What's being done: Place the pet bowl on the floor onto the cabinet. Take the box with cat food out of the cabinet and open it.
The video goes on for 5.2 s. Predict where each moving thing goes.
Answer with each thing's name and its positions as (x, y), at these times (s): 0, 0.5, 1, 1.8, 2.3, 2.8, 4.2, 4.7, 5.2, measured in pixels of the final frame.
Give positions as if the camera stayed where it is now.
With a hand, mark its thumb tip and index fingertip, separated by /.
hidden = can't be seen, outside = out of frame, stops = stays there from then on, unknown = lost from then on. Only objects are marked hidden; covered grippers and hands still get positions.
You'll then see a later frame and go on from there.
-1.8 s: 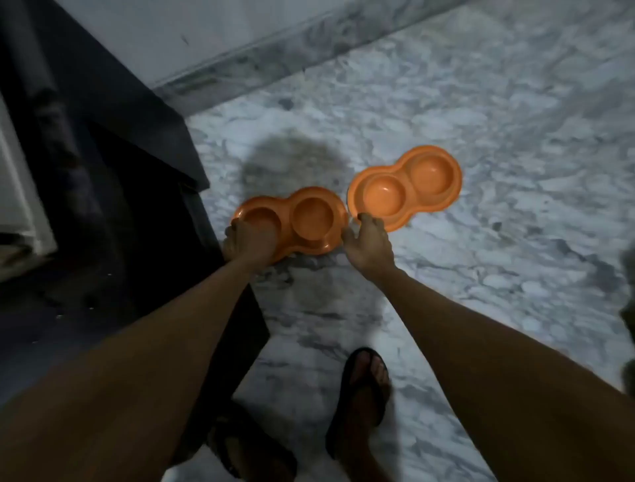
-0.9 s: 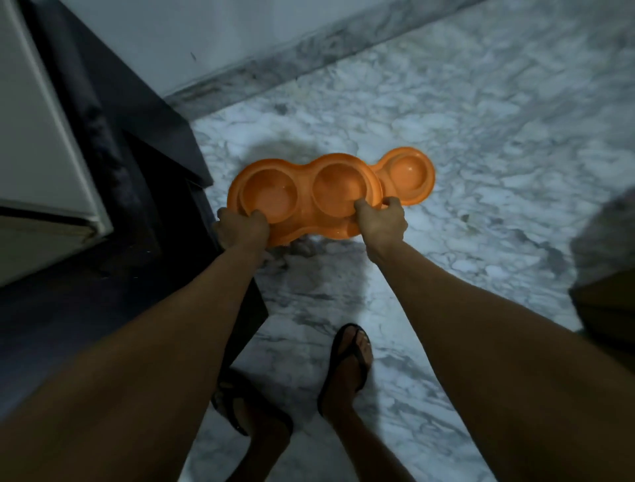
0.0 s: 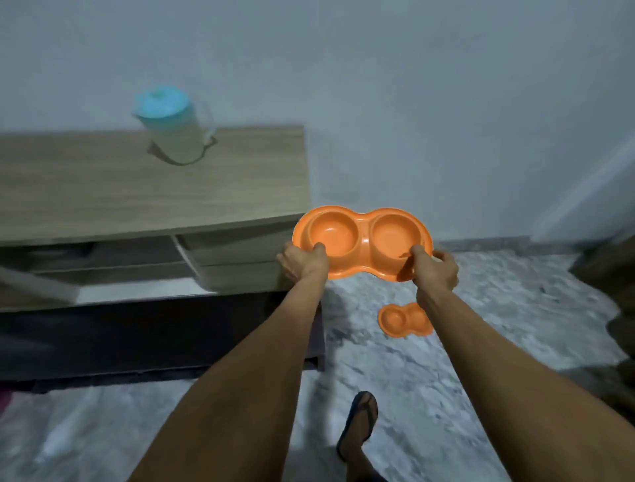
orange double pet bowl: (363, 241) (184, 208) (104, 181) (112, 182) stops
clear plastic cat food box: (62, 250) (62, 250) (62, 250) (62, 250) (62, 250) (62, 250) outside outside outside
clear box lid with blue rim and label: hidden hidden hidden hidden hidden (4, 245) outside outside outside
left hand: (319, 244)/(299, 246) (123, 217)/(100, 222) (47, 183)/(31, 195) (57, 177)/(57, 198) outside outside outside outside outside
right hand: (414, 246)/(429, 250) (233, 200)/(257, 204) (144, 171)/(169, 179) (143, 172)/(172, 185) (61, 252)/(78, 258) (65, 263)/(72, 265) outside outside outside

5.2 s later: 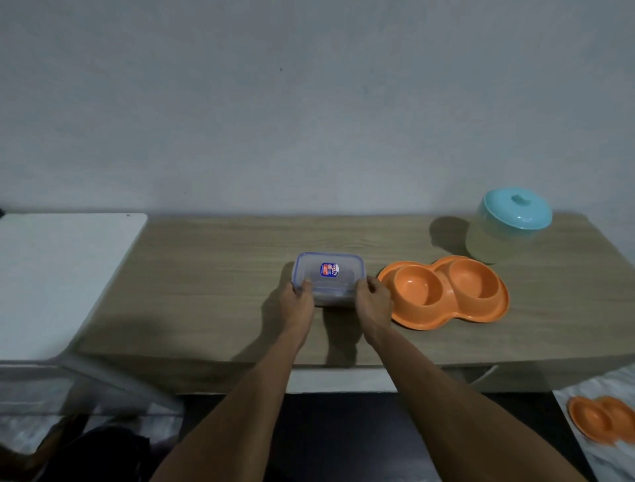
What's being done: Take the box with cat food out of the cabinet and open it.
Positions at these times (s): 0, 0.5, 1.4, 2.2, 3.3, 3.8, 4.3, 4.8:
clear plastic cat food box: (329, 288) (329, 284) (326, 284) (324, 286) (324, 287) (321, 282) stops
clear box lid with blue rim and label: (329, 271) (329, 272) (326, 273) (324, 273) (325, 274) (316, 234) (326, 238) (326, 242)
left hand: (307, 282)/(305, 279) (295, 267)/(285, 269) (289, 246)/(285, 266) (325, 279)/(319, 284) (311, 271)/(303, 279) (293, 275)/(296, 281) (294, 281)/(296, 280) (294, 280)/(298, 279)
right hand: (362, 281)/(353, 280) (371, 266)/(364, 271) (367, 254)/(359, 266) (317, 245)/(325, 253) (357, 259)/(362, 270) (344, 225)/(349, 224) (355, 242)/(352, 238) (351, 233)/(359, 248)

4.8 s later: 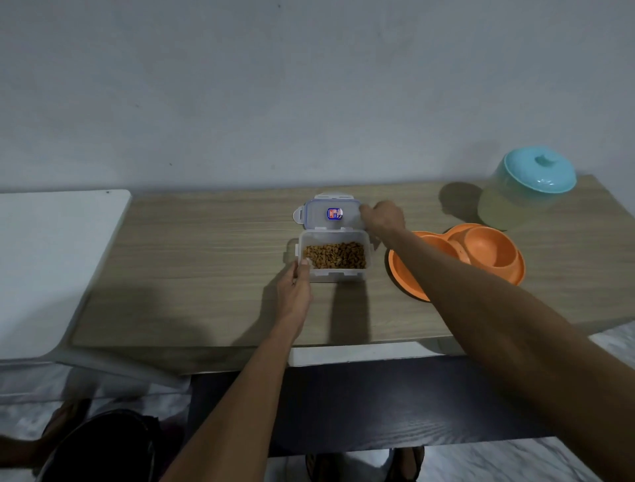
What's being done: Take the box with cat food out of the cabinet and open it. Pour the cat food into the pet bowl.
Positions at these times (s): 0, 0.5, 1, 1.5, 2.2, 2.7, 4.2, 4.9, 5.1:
orange double pet bowl: (461, 255) (461, 255) (461, 255) (487, 277) (471, 277) (471, 277) (485, 263) (487, 259) (492, 261)
clear plastic cat food box: (333, 255) (334, 257) (346, 244) (472, 219) (503, 235) (490, 231) (443, 196) (410, 205) (412, 205)
left hand: (305, 258)/(307, 256) (304, 260)/(310, 259) (303, 250)/(307, 263) (418, 274)/(403, 253) (418, 287)/(400, 264) (414, 287)/(399, 264) (416, 290)/(399, 263) (416, 287)/(397, 257) (417, 287)/(400, 253)
right hand: (362, 204)/(369, 220) (359, 242)/(370, 245) (373, 237)/(375, 238) (499, 215)/(510, 223) (502, 236)/(534, 246) (489, 241)/(517, 243) (475, 195)/(473, 196) (439, 202)/(439, 204) (445, 206)/(444, 206)

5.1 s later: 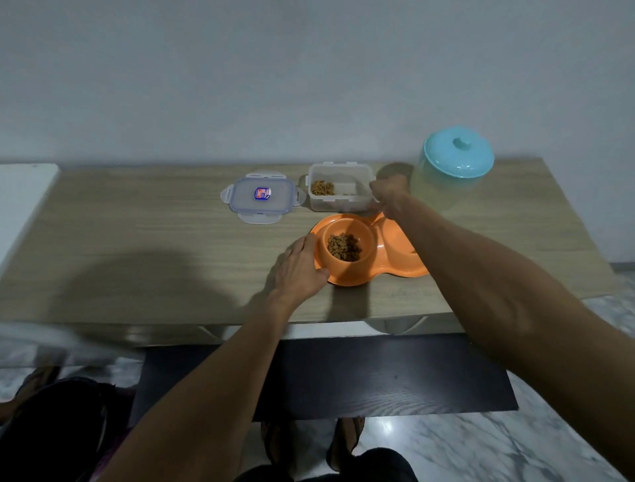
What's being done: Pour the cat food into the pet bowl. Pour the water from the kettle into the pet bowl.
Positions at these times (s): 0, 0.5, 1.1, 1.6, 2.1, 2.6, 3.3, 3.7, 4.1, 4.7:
plastic pitcher with blue lid: (451, 166) (451, 166) (451, 166) (457, 173) (465, 185) (479, 191) stops
left hand: (327, 270)/(317, 236) (389, 252)/(367, 210) (420, 258)/(384, 215) stops
right hand: (370, 188)/(372, 189) (442, 124)/(431, 136) (497, 130)/(482, 138) (479, 152)/(485, 160) (493, 158)/(510, 163) (508, 151)/(524, 162) (517, 152)/(534, 165) stops

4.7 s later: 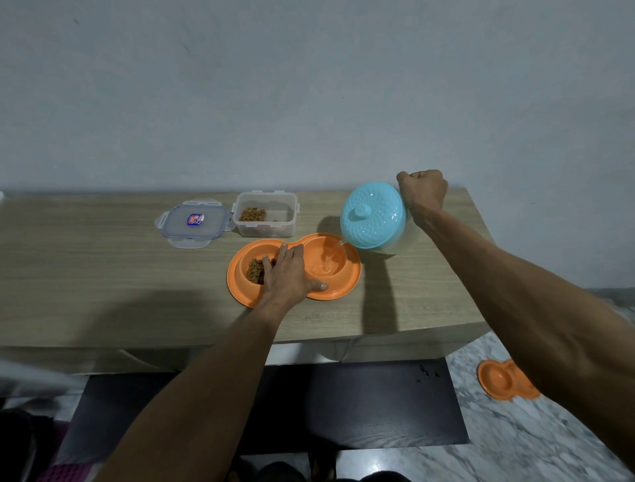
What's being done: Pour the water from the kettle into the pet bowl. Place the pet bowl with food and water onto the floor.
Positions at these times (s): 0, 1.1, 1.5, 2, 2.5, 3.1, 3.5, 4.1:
orange double pet bowl: (294, 269) (294, 269) (294, 269) (294, 268) (295, 270) (297, 269) (295, 271) (378, 310)
plastic pitcher with blue lid: (376, 218) (377, 215) (377, 215) (376, 212) (375, 204) stops
left hand: (328, 283)/(301, 241) (328, 283)/(300, 241) (327, 283)/(300, 241) (327, 283)/(300, 242) (326, 283)/(299, 243) (276, 253)/(242, 247) (251, 274)/(233, 280) (331, 305)/(313, 298)
right hand: (405, 181)/(413, 192) (406, 179)/(416, 189) (405, 178)/(414, 189) (405, 188)/(415, 192) (401, 191)/(406, 194) (393, 235)/(387, 251) (335, 264)/(353, 276) (437, 323)/(448, 341)

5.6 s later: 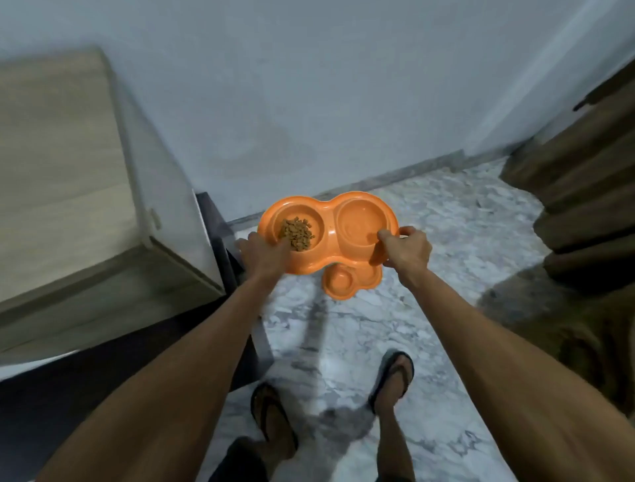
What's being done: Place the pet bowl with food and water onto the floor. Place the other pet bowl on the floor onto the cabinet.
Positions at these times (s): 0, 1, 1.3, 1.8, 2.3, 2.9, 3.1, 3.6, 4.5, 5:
orange double pet bowl: (328, 231) (290, 267) (289, 270) (284, 272) (284, 272) (284, 272) (284, 272) (284, 272) hidden hidden
orange double pet bowl: (352, 279) (352, 279) (352, 279) (352, 279) (355, 275) (385, 228) (409, 202) (339, 298) hidden outside
left hand: (287, 236)/(275, 246) (269, 276)/(262, 278) (269, 280)/(263, 281) (301, 272)/(288, 282) (338, 284)/(326, 291) (349, 244)/(340, 250) (354, 224)/(346, 231) (231, 310)/(219, 313) outside outside
right hand: (376, 229)/(387, 234) (312, 263)/(318, 266) (309, 267)/(316, 269) (346, 257)/(350, 257) (375, 275)/(380, 270) (406, 227)/(413, 223) (429, 198)/(436, 192) (388, 232)/(407, 209) outside outside

